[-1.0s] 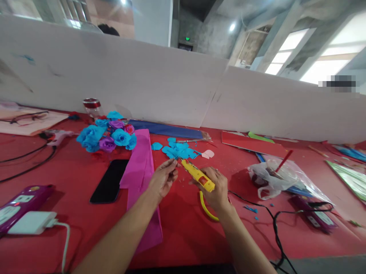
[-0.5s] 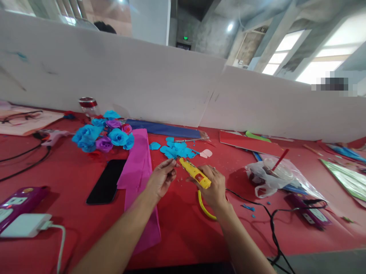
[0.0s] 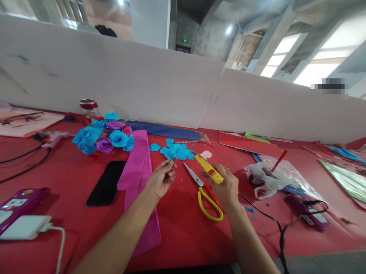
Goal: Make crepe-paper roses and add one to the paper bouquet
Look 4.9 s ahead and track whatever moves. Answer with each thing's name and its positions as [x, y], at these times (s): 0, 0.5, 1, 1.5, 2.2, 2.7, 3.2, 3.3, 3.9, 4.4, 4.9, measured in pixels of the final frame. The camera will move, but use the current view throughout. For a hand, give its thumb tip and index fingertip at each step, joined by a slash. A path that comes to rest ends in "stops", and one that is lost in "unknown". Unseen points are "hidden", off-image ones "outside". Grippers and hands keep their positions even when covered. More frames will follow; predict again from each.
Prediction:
blue crepe-paper rose on a stick: [170, 153] [174, 153] [168, 162] [135, 142] [158, 147] [162, 156] [157, 149] [157, 146] [160, 150] [161, 153] [170, 150]
yellow hot glue gun: [210, 170] [220, 172] [227, 179] stops
left hand: [175, 163]/[173, 162] [176, 162]/[176, 164] [171, 162]/[164, 168] [147, 149]/[145, 151] [163, 155]/[160, 155] [164, 159]/[161, 164] [160, 154]/[159, 153] [159, 154]/[159, 154] [161, 154]/[160, 154] [165, 158]/[166, 160] [165, 158]/[164, 157]
right hand: [206, 171]/[211, 172] [221, 173]/[217, 165] [181, 169]/[174, 164] [214, 159]/[209, 163] [172, 179]/[174, 183] [180, 176]/[173, 175] [175, 180]/[173, 184] [177, 180]/[175, 183] [178, 175]/[176, 176] [176, 176]/[174, 177] [174, 179]/[171, 180]

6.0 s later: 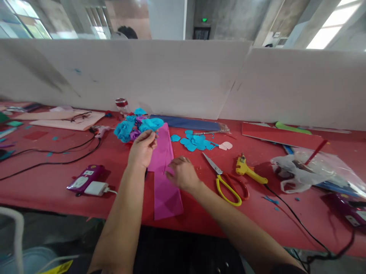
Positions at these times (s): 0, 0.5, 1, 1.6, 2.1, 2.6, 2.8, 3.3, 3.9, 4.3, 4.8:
blue crepe-paper rose on a stick: [152, 125] [143, 137] [187, 134] [181, 139] [179, 140] [177, 140] [175, 140] [178, 139] [164, 139] [161, 140] [165, 140]
short magenta crepe-paper strip: [160, 154] [169, 154] [193, 150] [195, 149] [194, 148] [184, 162] [186, 162] [189, 170] [187, 170] [188, 167] [188, 168]
left hand: [158, 134]/[155, 134] [146, 152]/[145, 151] [187, 144]/[185, 142] [186, 148]/[186, 145] unknown
right hand: [167, 171]/[170, 168] [177, 158]/[175, 156] [202, 163]/[197, 153] [199, 159]/[195, 155] [198, 160]/[193, 153] [182, 178]/[175, 175] [185, 180]/[182, 178] [201, 154]/[200, 150] [187, 170]/[187, 162] [208, 190]/[205, 184] [259, 225]/[255, 227]

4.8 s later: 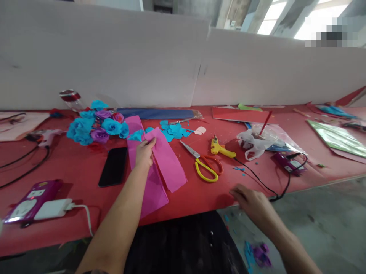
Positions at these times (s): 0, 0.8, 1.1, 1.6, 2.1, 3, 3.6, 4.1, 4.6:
blue crepe-paper rose on a stick: [136, 135] [146, 134] [149, 134] [149, 134] [149, 134] stops
scissors with yellow and red handles: [201, 161] [201, 160] [195, 166] [194, 166] [195, 165] [200, 172] [197, 176] [202, 180] [201, 180]
short magenta crepe-paper strip: [167, 159] [170, 166] [171, 169] [171, 169] [171, 169] [171, 169] [170, 169] [170, 167] [169, 166]
right hand: [232, 193]/[230, 195] [205, 172]/[202, 156] [198, 179]/[197, 159] [195, 176]/[195, 160] [197, 174]/[197, 162] [201, 180]/[201, 167] [198, 181]/[199, 171] [202, 187]/[203, 174] [202, 186]/[203, 176]

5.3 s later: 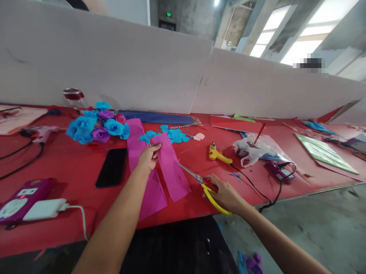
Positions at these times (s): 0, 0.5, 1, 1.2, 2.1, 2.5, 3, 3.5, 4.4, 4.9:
blue crepe-paper rose on a stick: [148, 136] [148, 137] [147, 137] [147, 137] [147, 137] [147, 137] [145, 137] [146, 133] [162, 133] [175, 133]
scissors with yellow and red handles: [205, 185] [214, 191] [216, 191] [220, 193] [225, 200] [222, 199] [219, 181] [215, 174] stops
short magenta crepe-paper strip: [170, 167] [169, 165] [170, 163] [170, 164] [170, 163] [169, 163] [168, 163] [170, 165] [181, 173] [189, 168]
left hand: [163, 144]/[156, 149] [163, 144]/[156, 148] [162, 144]/[155, 148] [162, 144]/[155, 147] [161, 144]/[155, 148] [161, 144]/[155, 147] [160, 144]/[153, 148] [164, 141]/[158, 143] [164, 150]/[161, 141] [173, 145]/[172, 141]
right hand: [203, 191]/[203, 181] [211, 202]/[211, 185] [214, 203]/[213, 187] [219, 205]/[218, 188] [226, 217]/[221, 195] [222, 207]/[219, 195] [222, 188]/[219, 179] [190, 163]/[190, 152] [170, 149]/[167, 151] [179, 142]/[175, 143]

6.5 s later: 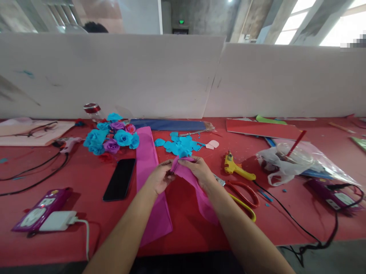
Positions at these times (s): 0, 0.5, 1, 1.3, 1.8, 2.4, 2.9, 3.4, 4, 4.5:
blue crepe-paper rose on a stick: [181, 149] [181, 149] [181, 148] [182, 148] [182, 148] [187, 146] [186, 147] [185, 147] [183, 146] [179, 148]
right hand: [180, 160]/[179, 160] [180, 162]/[180, 160] [180, 160]/[178, 159] [181, 159]/[181, 159] [180, 158]/[180, 161] [184, 156]/[186, 157] [182, 157]/[183, 160] [182, 159]/[184, 159] [178, 163]/[180, 164] [183, 178]/[184, 166]

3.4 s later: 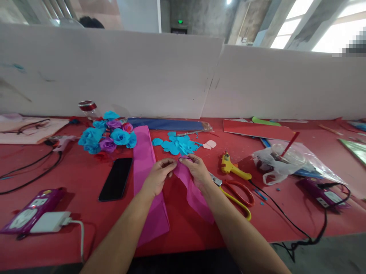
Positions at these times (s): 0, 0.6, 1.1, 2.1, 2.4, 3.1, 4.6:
blue crepe-paper rose on a stick: [184, 147] [181, 146] [177, 147] [127, 170] [146, 168] [168, 174] [172, 169]
yellow hot glue gun: [232, 167] [232, 167] [232, 167] [232, 167] [232, 167] [232, 167] [222, 193]
scissors with yellow and red handles: [227, 191] [227, 191] [227, 191] [227, 191] [227, 191] [223, 189] [230, 216]
short magenta crepe-paper strip: [193, 189] [191, 189] [196, 191] [162, 196] [166, 198] [160, 200] [160, 200]
left hand: [178, 164]/[177, 163] [174, 163]/[172, 164] [175, 168]/[172, 163] [135, 195]/[130, 187] [155, 195]/[150, 190] [175, 198]/[176, 198] [174, 189]/[176, 193]
right hand: [180, 158]/[182, 159] [176, 162]/[178, 164] [181, 177]/[182, 165] [187, 228]/[183, 211] [203, 222]/[198, 211] [234, 199]/[228, 178] [221, 203]/[217, 197]

